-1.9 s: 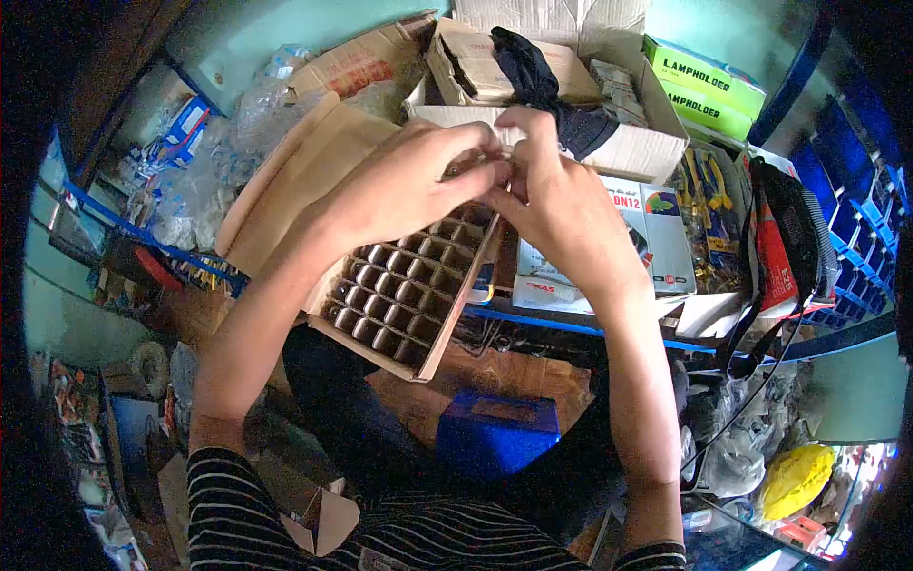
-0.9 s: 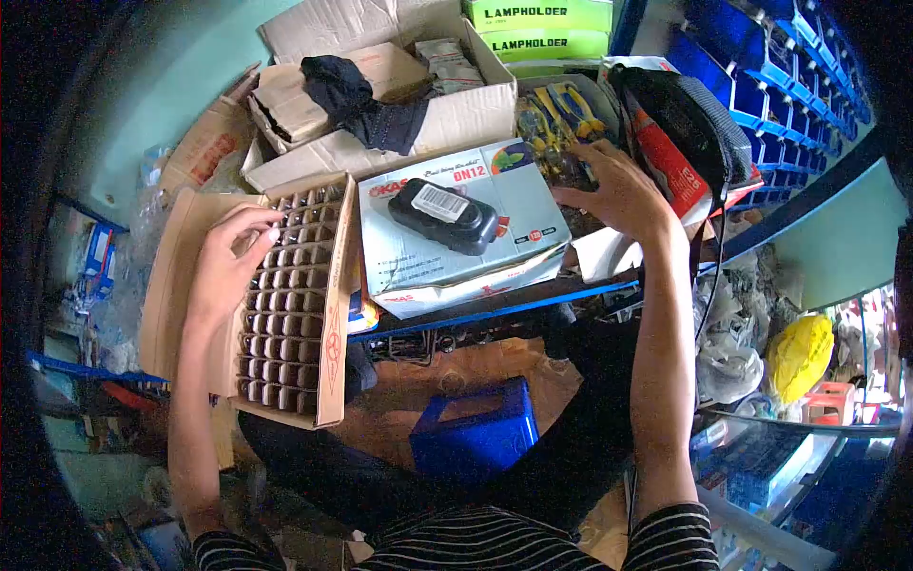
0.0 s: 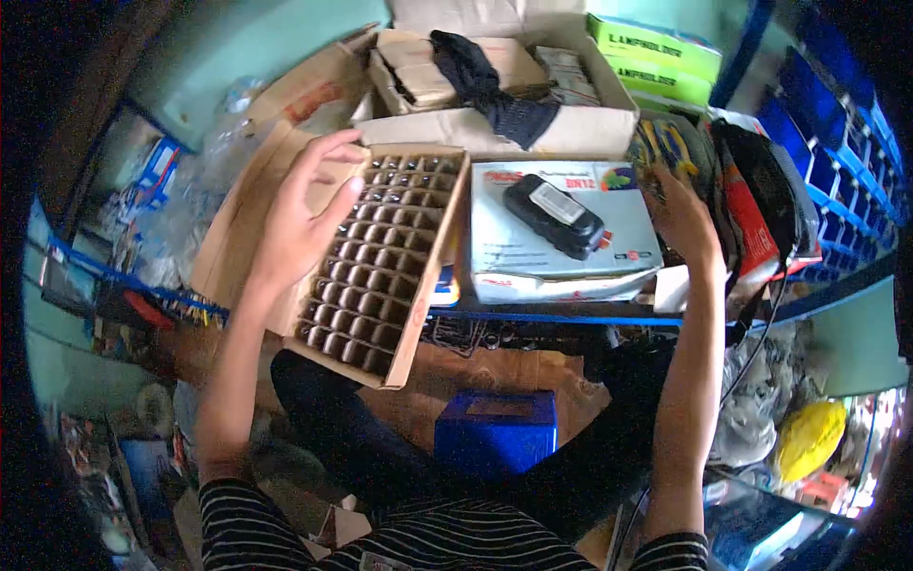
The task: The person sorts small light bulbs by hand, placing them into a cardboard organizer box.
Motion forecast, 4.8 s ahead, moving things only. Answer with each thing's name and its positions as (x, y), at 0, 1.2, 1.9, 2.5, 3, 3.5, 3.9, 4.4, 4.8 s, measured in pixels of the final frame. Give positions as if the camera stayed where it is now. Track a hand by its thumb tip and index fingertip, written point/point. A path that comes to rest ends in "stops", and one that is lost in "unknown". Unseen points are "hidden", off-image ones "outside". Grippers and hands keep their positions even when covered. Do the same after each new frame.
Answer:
bunch of small clear light bulbs: (652, 186) (517, 147) (499, 166) (493, 173) (460, 180) (509, 141) (467, 188) (521, 146) (496, 171)
left hand: (355, 183)/(357, 135) (421, 190)/(434, 169) (398, 187)/(403, 164) (404, 180)/(402, 164) (446, 186)/(458, 153) (436, 190)/(428, 181) (450, 186)/(463, 148) (427, 200)/(422, 196) (426, 198)/(424, 175)
right hand: (642, 190)/(654, 171) (499, 152)/(500, 125) (485, 171)/(475, 149) (480, 178)/(477, 149) (448, 193)/(445, 160) (500, 155)/(498, 104) (439, 204)/(434, 128) (496, 150)/(494, 118) (446, 193)/(475, 139)

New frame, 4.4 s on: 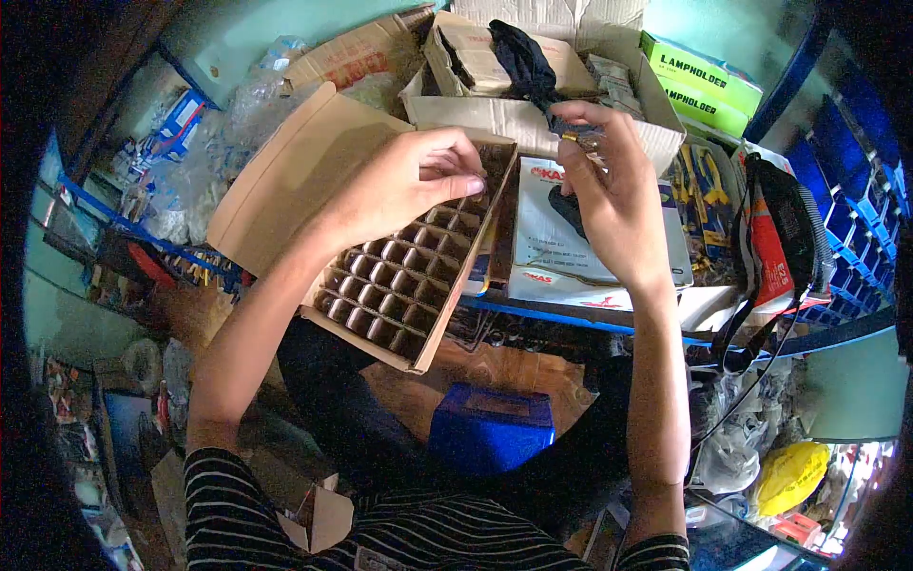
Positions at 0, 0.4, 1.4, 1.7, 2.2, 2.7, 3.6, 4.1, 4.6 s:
bunch of small clear light bulbs: (588, 147) (563, 166) hidden hidden hidden hidden hidden hidden hidden
bunch of small clear light bulbs: hidden hidden hidden (689, 220) (683, 243) (690, 220) (703, 160) (618, 184) (607, 191)
left hand: (482, 184)/(476, 180) (483, 181)/(482, 159) (449, 186)/(445, 178) (450, 201)/(448, 187) (464, 200)/(460, 188) (450, 191)/(452, 184) (572, 179)/(582, 144) (445, 128)/(445, 128) (435, 185)/(432, 181)
right hand: (563, 147)/(565, 116) (514, 179)/(543, 132) (709, 232)/(725, 215) (680, 224)/(690, 202) (678, 255)/(680, 232) (674, 245)/(679, 224) (709, 162)/(694, 155) (618, 139)/(594, 134) (594, 160)/(584, 150)

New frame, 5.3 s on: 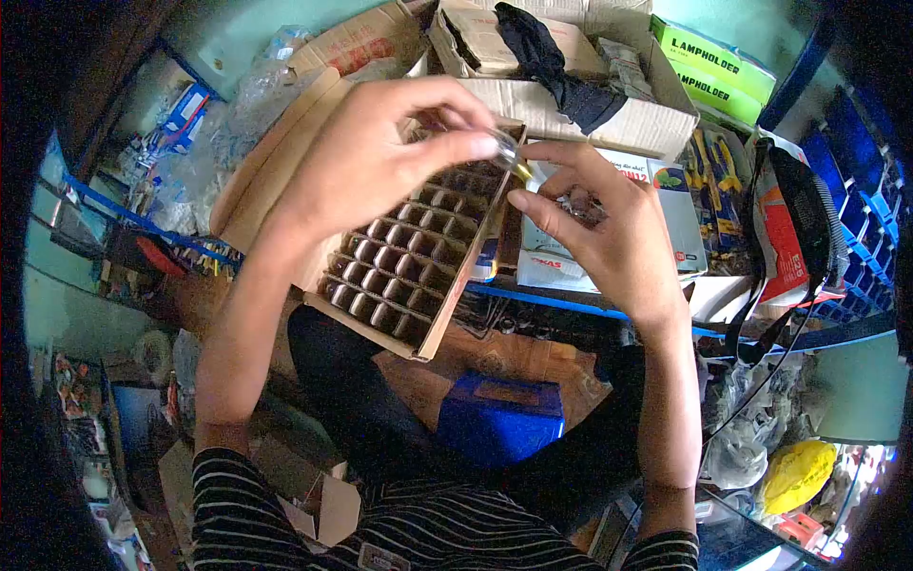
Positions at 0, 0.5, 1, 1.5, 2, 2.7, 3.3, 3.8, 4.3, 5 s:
bunch of small clear light bulbs: (579, 206) (622, 201) (656, 194) (633, 157) (531, 224) hidden hidden hidden hidden hidden
small clear light bulb with brass base: (508, 154) (407, 149) hidden hidden hidden hidden hidden hidden hidden hidden
bunch of small clear light bulbs: hidden hidden hidden hidden hidden hidden hidden (697, 221) (740, 171) (336, 138)
left hand: (485, 147)/(484, 134) (416, 157)/(402, 147) (614, 285)/(601, 266) (398, 162)/(396, 146) (437, 197)/(458, 139) (415, 188)/(419, 159) (405, 188)/(406, 183) (395, 177)/(403, 154) (500, 103)/(541, 136) (319, 114)/(363, 88)
right hand: (526, 203)/(535, 164) (564, 174)/(572, 177) (709, 128)/(653, 100) (594, 150)/(600, 110) (517, 243)/(503, 173) (735, 184)/(736, 179) (688, 245)/(692, 199) (688, 216)/(692, 201) (762, 145)/(750, 129) (312, 119)/(322, 92)

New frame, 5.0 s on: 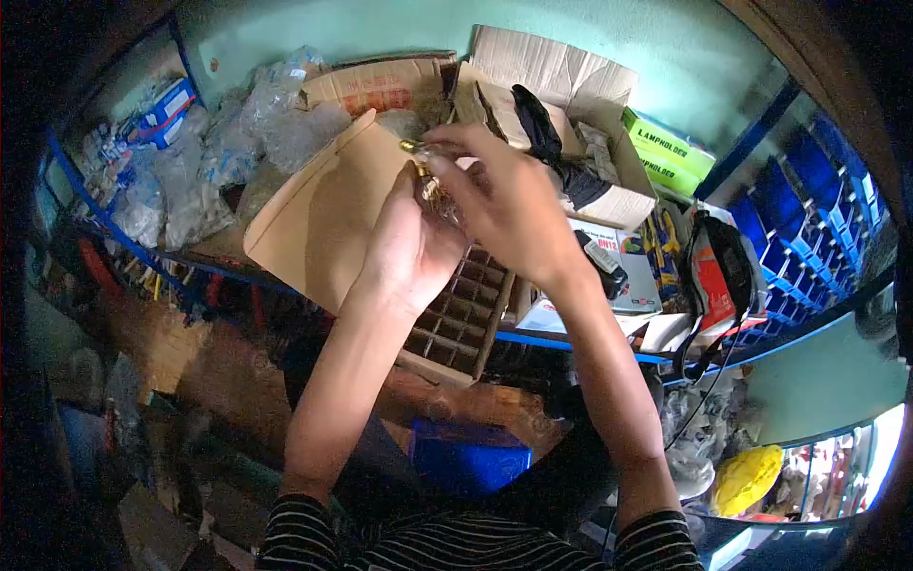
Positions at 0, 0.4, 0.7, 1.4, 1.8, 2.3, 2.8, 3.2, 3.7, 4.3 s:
bunch of small clear light bulbs: (435, 188) (382, 187) (385, 193) (403, 200) (410, 223) (467, 236) (409, 215) (368, 202) (447, 223) hidden
left hand: (409, 159)/(456, 150) (364, 148)/(382, 158) (413, 166)/(416, 180) (436, 179)/(430, 210) (451, 198)/(433, 240) (454, 198)/(455, 218) (400, 174)/(401, 185) (389, 178)/(399, 190) (435, 192)/(465, 188) (360, 171)/(379, 160)
right hand: (438, 169)/(442, 146) (491, 230)/(498, 222) (482, 230)/(492, 223) (525, 243)/(522, 224) (498, 244)/(503, 219) (452, 267)/(467, 219) (447, 263)/(448, 226) (431, 259)/(436, 231) (437, 244)/(448, 203) (452, 252)/(477, 252)

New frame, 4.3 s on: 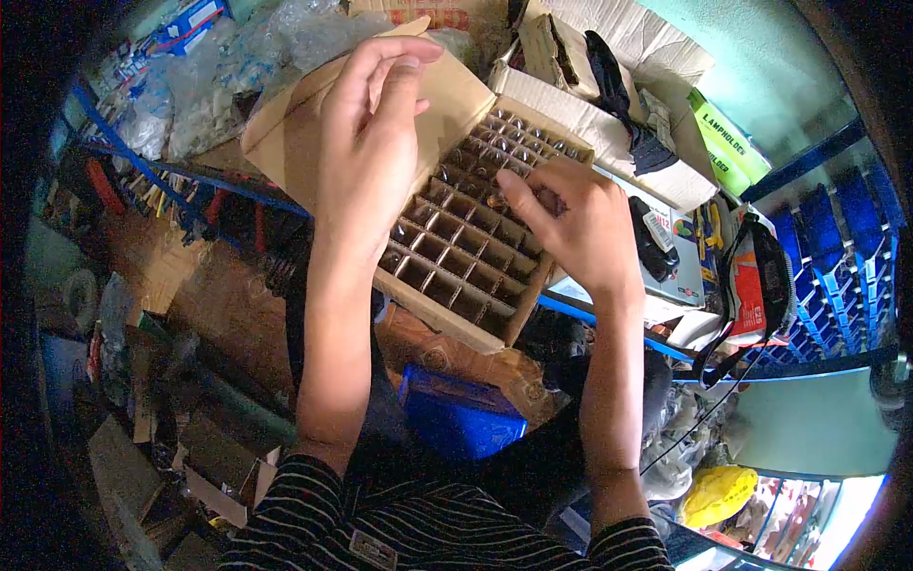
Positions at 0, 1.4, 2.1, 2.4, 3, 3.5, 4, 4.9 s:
small clear light bulb with brass base: hidden hidden hidden (734, 218) (628, 68) (538, 194) hidden hidden
small clear light bulb with brass base: hidden hidden hidden hidden (571, 123) (469, 72) (546, 194) hidden
left hand: (414, 56)/(440, 51) (396, 66)/(402, 56) (413, 69)/(428, 62) (432, 75)/(441, 69) (563, 156)/(560, 106) (469, 84)/(456, 58) (548, 208)/(539, 183) (553, 204)/(547, 192)
right hand: (505, 186)/(531, 194) (687, 214)/(683, 204) (686, 237)/(691, 213) (729, 222)/(734, 210) (615, 84)/(635, 52) (532, 211)/(538, 186) (681, 128)/(665, 140) (692, 286)/(704, 272)

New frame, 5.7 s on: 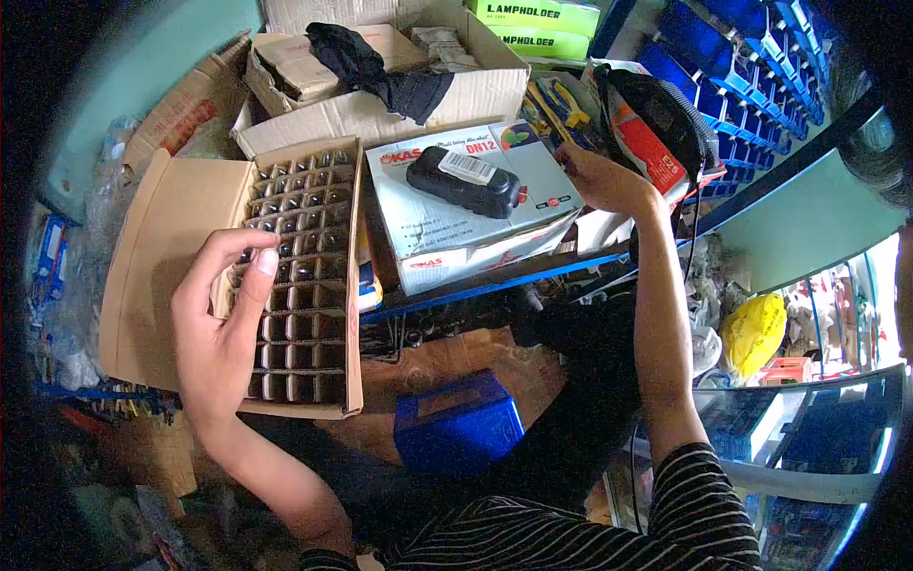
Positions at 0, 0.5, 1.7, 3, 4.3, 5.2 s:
small clear light bulb with brass base: hidden hidden (273, 196) (265, 281) hidden hidden
left hand: (267, 254)/(268, 244) (223, 256)/(228, 243) (247, 293)/(234, 278) (232, 285)/(239, 269) (210, 265)/(223, 255) (200, 269)/(215, 260)
right hand: (560, 182)/(557, 164) (571, 139)/(572, 131) (242, 215)/(236, 184) (269, 307)/(240, 265) (534, 114)/(542, 94) (549, 163)/(549, 145)

